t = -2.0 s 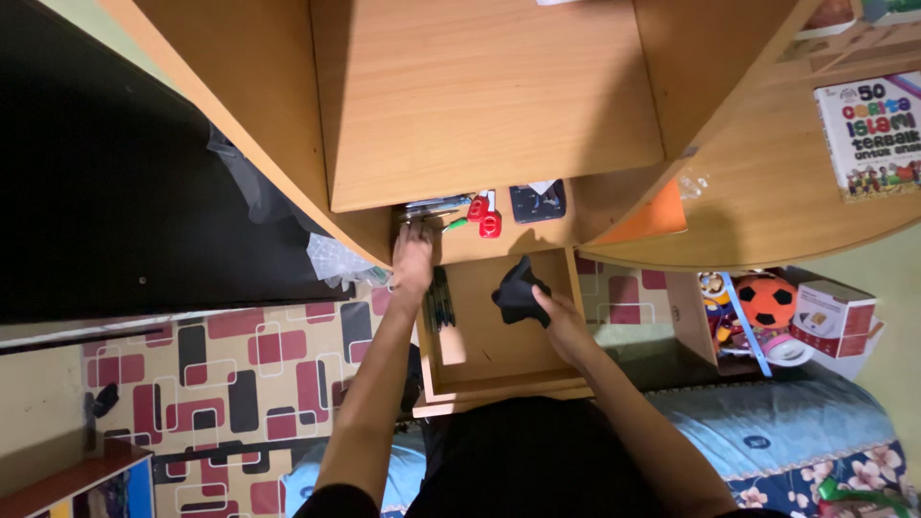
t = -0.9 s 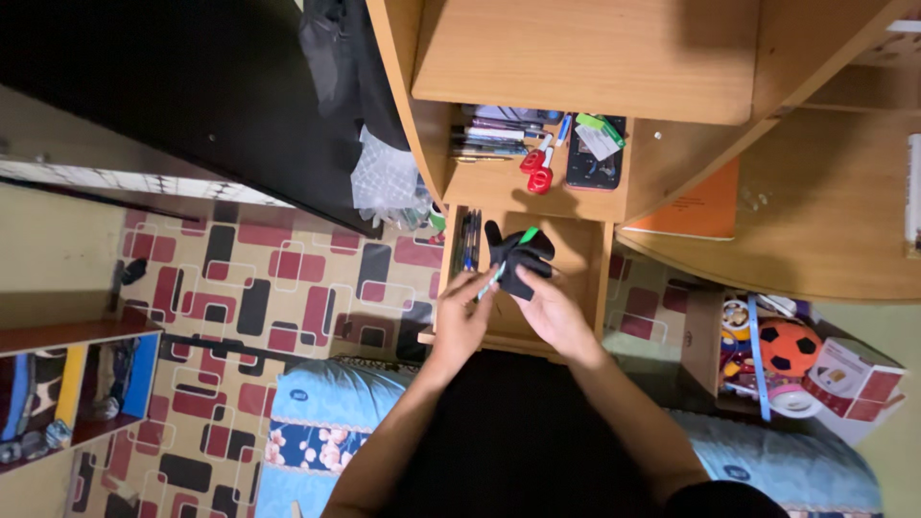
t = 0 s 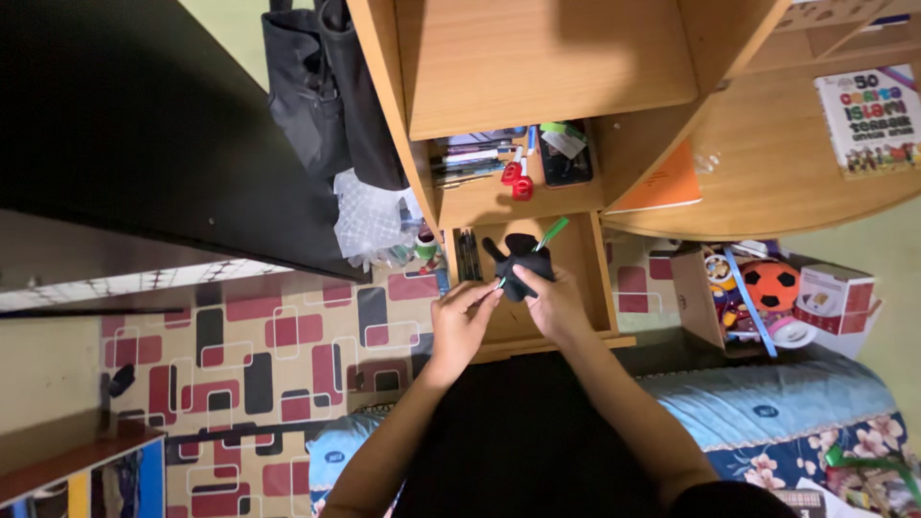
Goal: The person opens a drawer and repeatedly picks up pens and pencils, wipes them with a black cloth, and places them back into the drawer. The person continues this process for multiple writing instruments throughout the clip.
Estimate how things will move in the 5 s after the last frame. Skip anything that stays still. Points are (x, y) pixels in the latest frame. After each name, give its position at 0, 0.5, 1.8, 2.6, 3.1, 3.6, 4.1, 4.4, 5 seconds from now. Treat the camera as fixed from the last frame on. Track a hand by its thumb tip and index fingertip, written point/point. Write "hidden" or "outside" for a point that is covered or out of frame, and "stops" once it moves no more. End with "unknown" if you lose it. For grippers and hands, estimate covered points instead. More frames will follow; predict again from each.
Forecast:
black cloth: (524, 268) (518, 268) (534, 268) (539, 283) (539, 295) (527, 298) (539, 276) (553, 264) (567, 260)
green striped pen: (532, 253) (536, 242) (502, 284) (504, 292) (502, 299) (513, 275) (556, 254) (567, 244) (569, 271)
left hand: (497, 292)/(496, 280) (493, 288)/(499, 279) (496, 295)/(497, 281) (484, 292)/(484, 293) (481, 301)/(482, 298) (505, 302)/(487, 286) (541, 295)/(516, 286) (557, 298)/(552, 286) (563, 302)/(556, 279)
right hand: (523, 271)/(515, 262) (511, 274)/(506, 266) (520, 305)/(518, 272) (541, 304)/(537, 293) (545, 300)/(548, 302) (526, 299)/(522, 291) (547, 278)/(541, 265) (566, 266)/(553, 255) (581, 254)/(573, 248)

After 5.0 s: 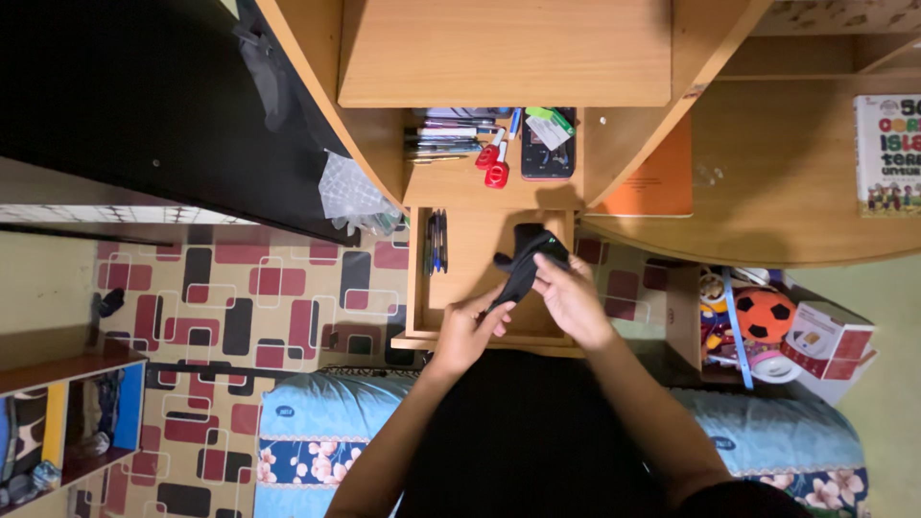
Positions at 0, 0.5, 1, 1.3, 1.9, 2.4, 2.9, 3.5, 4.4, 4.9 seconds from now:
black cloth: (525, 262) (549, 262) (525, 259) (576, 233) (491, 292) (489, 274) (472, 254) (466, 251) (493, 300) (493, 293)
green striped pen: (524, 273) (512, 262) (511, 270) (494, 286) (467, 288) (475, 252) (459, 238) stops
left hand: (509, 307)/(508, 280) (498, 289)/(497, 275) (504, 292)/(504, 279) (485, 296)/(483, 290) (471, 277)/(465, 293) (468, 297)/(468, 286) (469, 301)/(470, 283) (460, 302)/(463, 283) (476, 287)/(479, 285) (484, 296)/(487, 300)
right hand: (540, 257)/(535, 249) (557, 247)/(541, 238) (528, 256)/(520, 254) (576, 240)/(574, 228) (488, 304)/(484, 293) (475, 264)/(477, 264) (457, 247)/(462, 246) (456, 253)/(461, 236) (491, 284)/(481, 275) (495, 280)/(480, 264)

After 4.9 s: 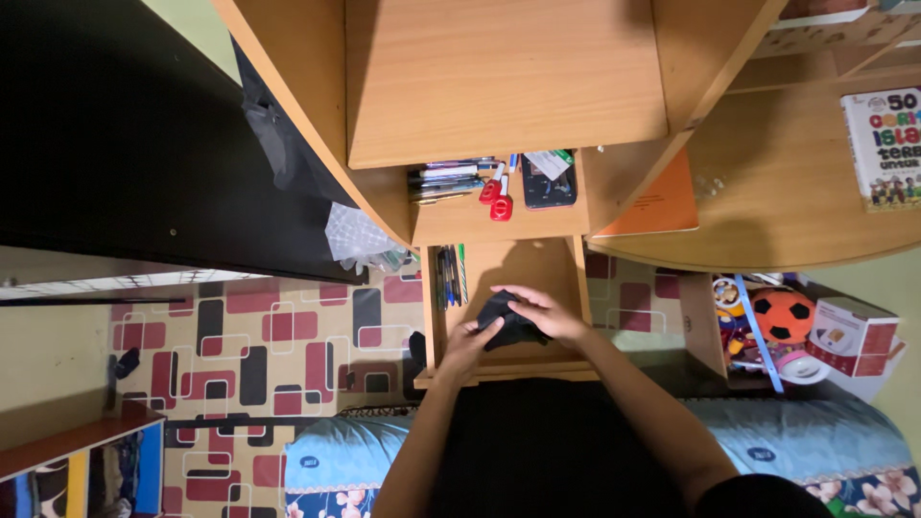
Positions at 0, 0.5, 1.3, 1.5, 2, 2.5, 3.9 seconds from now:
black cloth: (509, 319) (469, 291) (464, 298) (466, 300) (459, 300) (505, 298) (521, 308)
gold pen: (445, 197) (445, 197) (445, 198) (444, 197) (465, 265) (520, 305) (536, 294)
left hand: (500, 323)/(503, 326) (469, 301)/(472, 303) (445, 292)/(457, 303) (442, 294)/(456, 306) (435, 294)/(450, 288) (503, 298)/(506, 305) (531, 292)/(529, 293)
right hand: (510, 307)/(494, 292) (509, 273)/(501, 263) (466, 204)/(464, 194) (463, 203)/(464, 198) (488, 274)/(486, 266) (533, 313)/(535, 302) (540, 318)/(548, 315)

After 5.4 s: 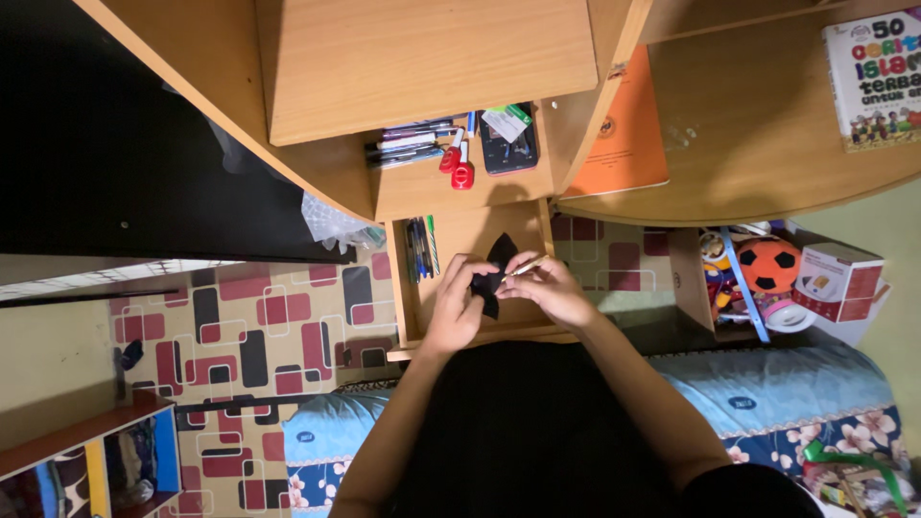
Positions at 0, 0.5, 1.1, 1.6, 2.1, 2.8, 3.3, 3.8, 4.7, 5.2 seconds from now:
black cloth: (492, 276) (493, 265) (493, 272) (487, 273) (486, 281) (484, 276) (497, 278) (493, 254) (464, 277) (436, 313)
gold pen: (521, 269) (528, 270) (524, 279) (512, 277) (509, 276) (510, 270) (517, 260) (493, 269) (464, 305) (444, 275)
left hand: (474, 299)/(492, 271) (490, 282)/(473, 254) (486, 293)/(488, 278) (478, 293)/(484, 275) (465, 291)/(472, 272) (468, 291)/(472, 275) (472, 294)/(477, 278) (464, 262)/(471, 246) (458, 292)/(461, 286) (422, 300)/(412, 270)
right hand: (511, 281)/(508, 272) (516, 277)/(513, 269) (520, 280)/(509, 277) (520, 280)/(511, 268) (528, 273)/(519, 266) (527, 270)/(520, 256) (532, 254)/(525, 251) (507, 275)/(493, 255) (481, 300)/(480, 279) (470, 274)/(468, 264)

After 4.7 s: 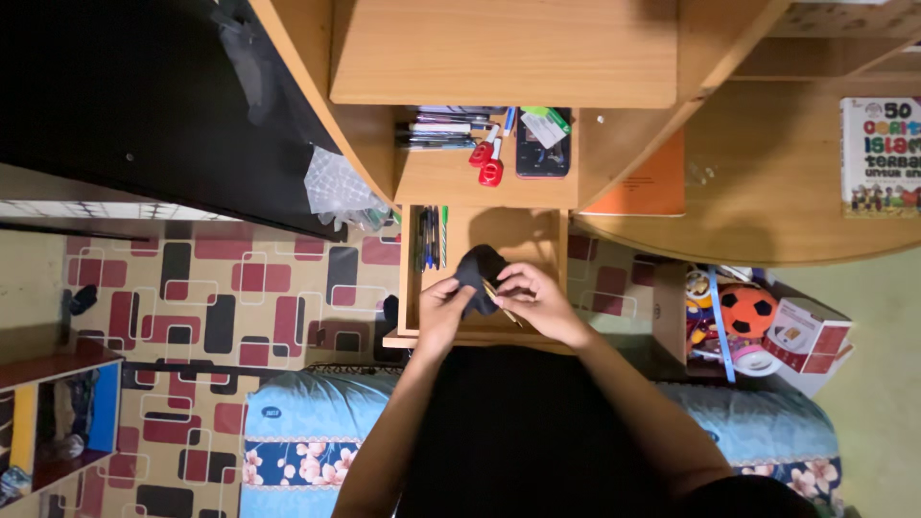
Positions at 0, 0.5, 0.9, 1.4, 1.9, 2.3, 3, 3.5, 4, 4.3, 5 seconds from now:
black cloth: (479, 275) (445, 307) (458, 307) (464, 298) (470, 297) (465, 293) (470, 298) (480, 301) (460, 304) (440, 284) (429, 262)
gold pen: (501, 302) (472, 269) (454, 241) (447, 241) (443, 237) (442, 234) (444, 238) (444, 238) (444, 238) (444, 238) hidden
left hand: (471, 289)/(475, 284) (432, 292)/(427, 261) (464, 291)/(454, 266) (464, 287)/(443, 250) (465, 296)/(445, 259) (455, 291)/(436, 259) (458, 290)/(452, 267) (471, 300)/(452, 283) (431, 297)/(446, 298) (415, 288)/(431, 285) (405, 269)/(418, 272)
right hand: (499, 300)/(500, 279) (485, 273)/(482, 263) (461, 244)/(463, 239) (455, 234)/(461, 230) (455, 236)/(459, 231) (452, 236)/(457, 234) (484, 286)/(472, 290) (490, 290)/(479, 292) (475, 287)/(468, 291) (480, 268)/(478, 259) (477, 212)/(476, 207)

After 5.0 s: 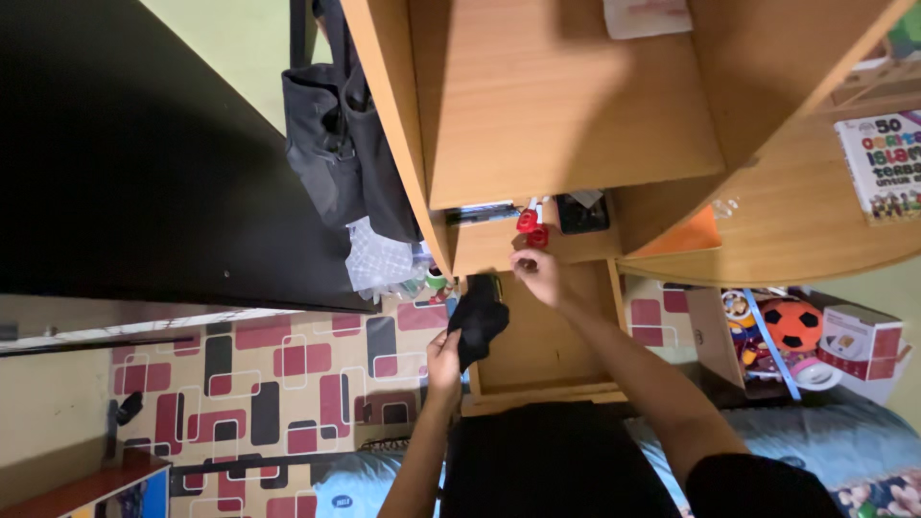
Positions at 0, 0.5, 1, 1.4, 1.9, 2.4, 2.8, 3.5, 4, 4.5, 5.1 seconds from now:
black cloth: (478, 318) (480, 319) (488, 316) (486, 321) (478, 307) (460, 322) (489, 315) (490, 353) (485, 334) (501, 313) (504, 334)
pen with light blue cap: (489, 216) (480, 222) (477, 227) (478, 231) (467, 233) (543, 277) (523, 320) (521, 326) (509, 353) (498, 328) (489, 334)
left hand: (456, 328)/(468, 329) (463, 334)/(473, 332) (467, 334)/(478, 332) (466, 336)/(477, 333) (454, 337)/(467, 332) (439, 341)/(450, 348) (479, 352)/(482, 340) (492, 350)/(496, 345) (464, 332)/(469, 318) (454, 334)/(475, 329) (489, 344)/(495, 338)
right hand: (512, 265)/(511, 260) (489, 237)/(488, 230) (490, 234)/(480, 217) (487, 234)/(483, 223) (475, 237)/(474, 227) (550, 272)/(551, 264) (531, 315)/(532, 300) (521, 331)/(523, 317) (526, 360)/(518, 348) (514, 352)/(505, 336) (512, 358)/(508, 346)

